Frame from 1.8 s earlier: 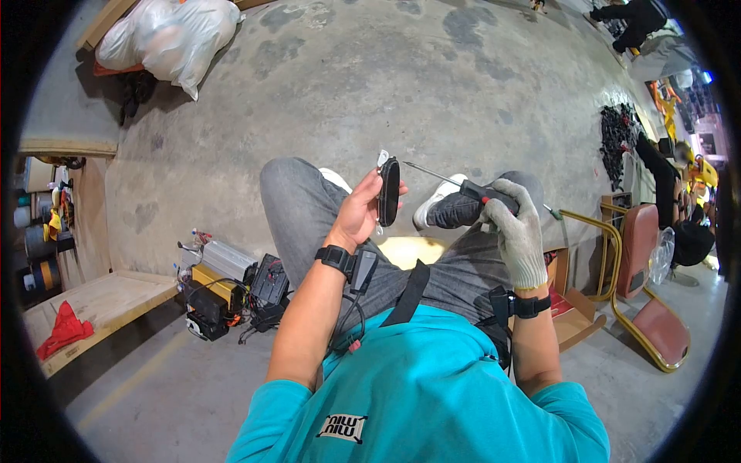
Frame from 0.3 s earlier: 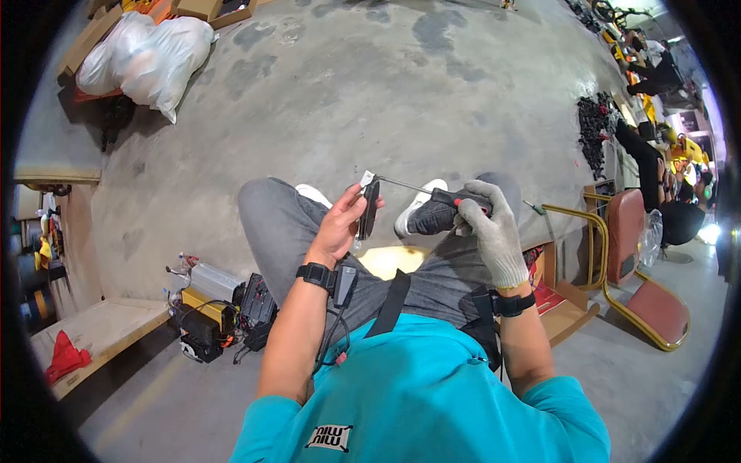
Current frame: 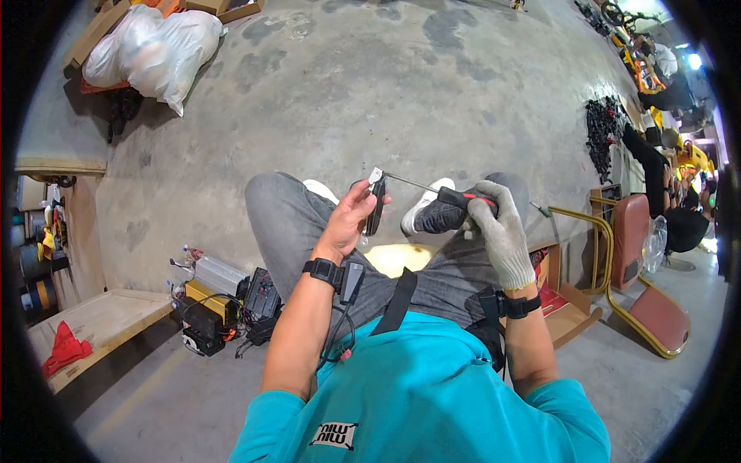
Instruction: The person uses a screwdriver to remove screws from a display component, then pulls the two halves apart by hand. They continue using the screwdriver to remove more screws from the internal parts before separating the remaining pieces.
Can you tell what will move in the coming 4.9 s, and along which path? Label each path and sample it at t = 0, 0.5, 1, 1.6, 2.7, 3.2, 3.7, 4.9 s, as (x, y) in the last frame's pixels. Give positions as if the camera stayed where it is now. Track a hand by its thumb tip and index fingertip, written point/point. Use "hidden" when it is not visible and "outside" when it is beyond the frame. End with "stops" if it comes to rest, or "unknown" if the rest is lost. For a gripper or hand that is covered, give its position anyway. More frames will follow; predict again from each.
black and red screwdriver: (447, 196) (447, 198) (448, 195) (448, 196) (447, 196) (445, 197) (446, 195) (419, 121)
left hand: (373, 195)/(378, 181) (375, 198)/(380, 181) (379, 200)/(380, 178) (380, 202)/(381, 178) (379, 201)/(383, 180) (379, 200)/(383, 180) (379, 200)/(383, 183) (367, 214)/(367, 196)
right hand: (474, 208)/(478, 189) (476, 206)/(484, 186) (479, 204)/(484, 188) (481, 201)/(486, 184) (474, 203)/(478, 187) (474, 204)/(474, 190) (473, 204)/(477, 187) (428, 121)/(430, 123)

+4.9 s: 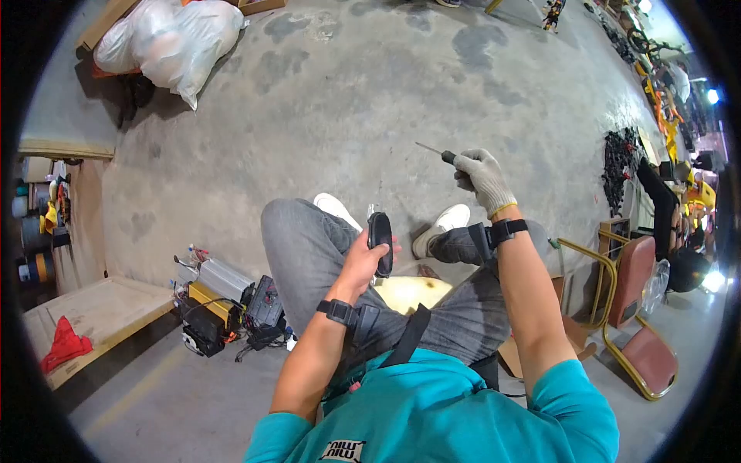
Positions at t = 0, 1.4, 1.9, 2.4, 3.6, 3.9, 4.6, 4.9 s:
black display unit with metal bracket: (380, 243) (384, 235) (383, 229) (375, 229) (390, 236) stops
black and red screwdriver: (448, 156) (423, 162) (428, 164) (453, 226) (461, 256) (461, 259) stops
left hand: (386, 249)/(386, 229) (392, 241)/(372, 213) (391, 231)/(396, 217) (376, 221)/(385, 213) (395, 231)/(400, 231) stops
right hand: (458, 159)/(459, 158) (422, 162)/(431, 160) (437, 164)/(441, 166) (481, 232)/(472, 225) (488, 262)/(482, 253) (487, 269)/(482, 256) (485, 273)/(482, 258) (484, 275)/(482, 258)

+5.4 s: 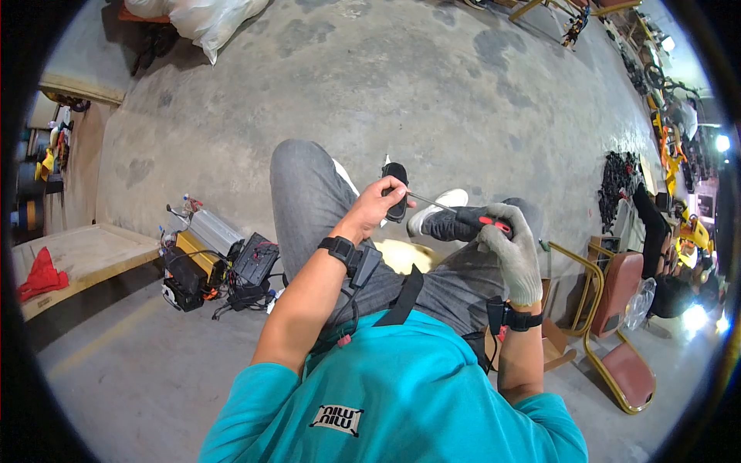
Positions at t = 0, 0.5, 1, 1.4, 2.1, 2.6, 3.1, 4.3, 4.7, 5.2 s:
black and red screwdriver: (463, 215) (481, 203) (484, 199) (476, 196) (474, 196) (473, 197) (470, 201) stops
left hand: (405, 188)/(407, 193) (403, 186)/(395, 158) (396, 175)/(407, 167) (394, 177)/(408, 169) (398, 180)/(404, 169) (399, 182)/(405, 169) (408, 204)/(409, 168) stops
right hand: (489, 227)/(490, 212) (508, 215)/(507, 205) (510, 214)/(511, 203) (505, 212)/(506, 200) (498, 212)/(502, 201) (498, 212)/(502, 201) (496, 215)/(500, 201) (496, 212)/(506, 196) (495, 212)/(501, 199) (492, 213)/(494, 204)

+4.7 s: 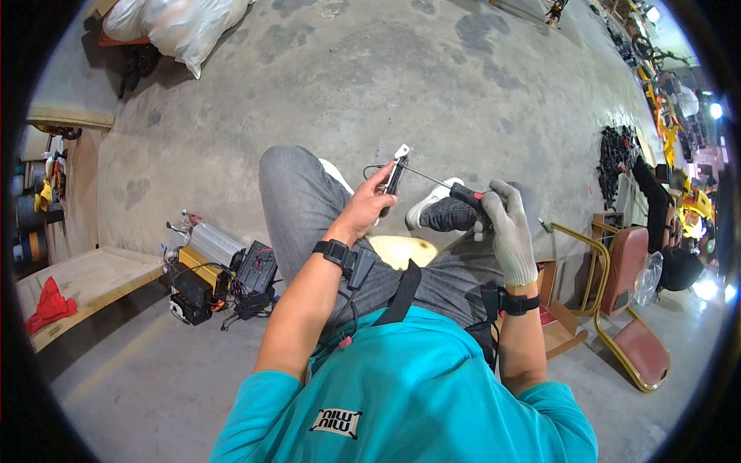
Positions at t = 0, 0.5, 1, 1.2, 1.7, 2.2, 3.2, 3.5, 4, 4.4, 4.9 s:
black display unit with metal bracket: (393, 183) (392, 183) (391, 183) (391, 182) (390, 183) (361, 186) (363, 188) (360, 186) (365, 182) (386, 185) (385, 187)
black and red screwdriver: (457, 191) (456, 190) (457, 188) (456, 191) (455, 190) (453, 153) (393, 173) (397, 163) (447, 179) (460, 211) (461, 208)
left hand: (395, 200)/(396, 164) (394, 201)/(395, 163) (393, 202)/(395, 163) (394, 202)/(395, 163) (393, 202)/(394, 163) (368, 192)/(365, 176) (368, 196)/(356, 169) (370, 192)/(374, 177) (379, 186)/(382, 170) (397, 196)/(402, 188) (396, 195)/(398, 195)
right hand: (486, 200)/(494, 186) (484, 201)/(487, 191) (486, 199)/(495, 180) (484, 202)/(486, 190) (482, 201)/(480, 193) (474, 152)/(476, 154) (396, 172)/(403, 173) (403, 162)/(408, 162) (474, 176)/(465, 173) (490, 210)/(480, 207) (489, 214)/(479, 208)

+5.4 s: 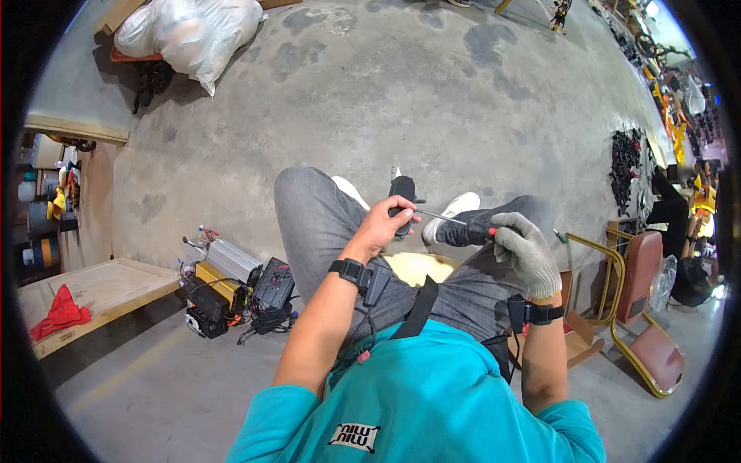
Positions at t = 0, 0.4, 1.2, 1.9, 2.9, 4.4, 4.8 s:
black display unit with metal bracket: (402, 205) (401, 206) (403, 208) (402, 199) (408, 190) (415, 200) (415, 201)
black and red screwdriver: (474, 227) (473, 229) (478, 225) (489, 214) (487, 213) (478, 217) (477, 218)
left hand: (413, 211)/(414, 211) (412, 211)/(415, 211) (412, 217)/(414, 219) (407, 210)/(405, 188) (391, 190)/(405, 171) (408, 202)/(412, 184) (411, 205)/(412, 185)
right hand: (501, 234)/(494, 225) (501, 235)/(494, 226) (500, 233)/(501, 221) (515, 225)/(514, 212) (516, 225)/(515, 210) (503, 235)/(507, 215) (505, 232)/(511, 208)

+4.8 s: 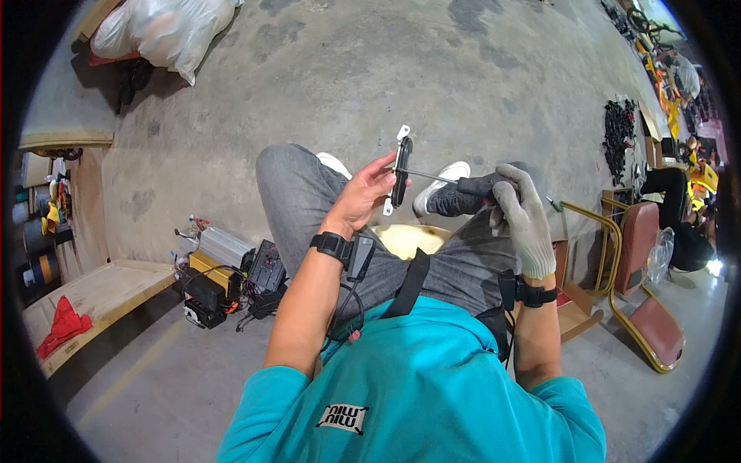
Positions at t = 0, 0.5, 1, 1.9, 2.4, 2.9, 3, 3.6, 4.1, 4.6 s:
black display unit with metal bracket: (399, 171) (397, 171) (399, 170) (400, 170) (400, 166) (394, 164) (386, 162) (363, 163) (359, 158) (357, 156)
black and red screwdriver: (464, 185) (462, 186) (463, 185) (464, 186) (464, 182) (460, 176) (486, 167) (411, 141) (401, 146) (403, 143)
left hand: (395, 175)/(397, 155) (395, 176)/(396, 155) (395, 175)/(396, 155) (395, 175)/(396, 155) (395, 170)/(398, 147) (391, 169)/(390, 149) (383, 165)/(383, 149) (368, 166)/(368, 157) (367, 167)/(347, 146) (366, 176)/(372, 154)
right hand: (495, 199)/(500, 174) (493, 197)/(500, 172) (497, 191)/(504, 166) (492, 194)/(491, 183) (503, 184)/(502, 168) (495, 172)/(487, 173) (501, 157)/(491, 162) (414, 139)/(419, 146) (403, 145)/(410, 150) (406, 143)/(411, 148)

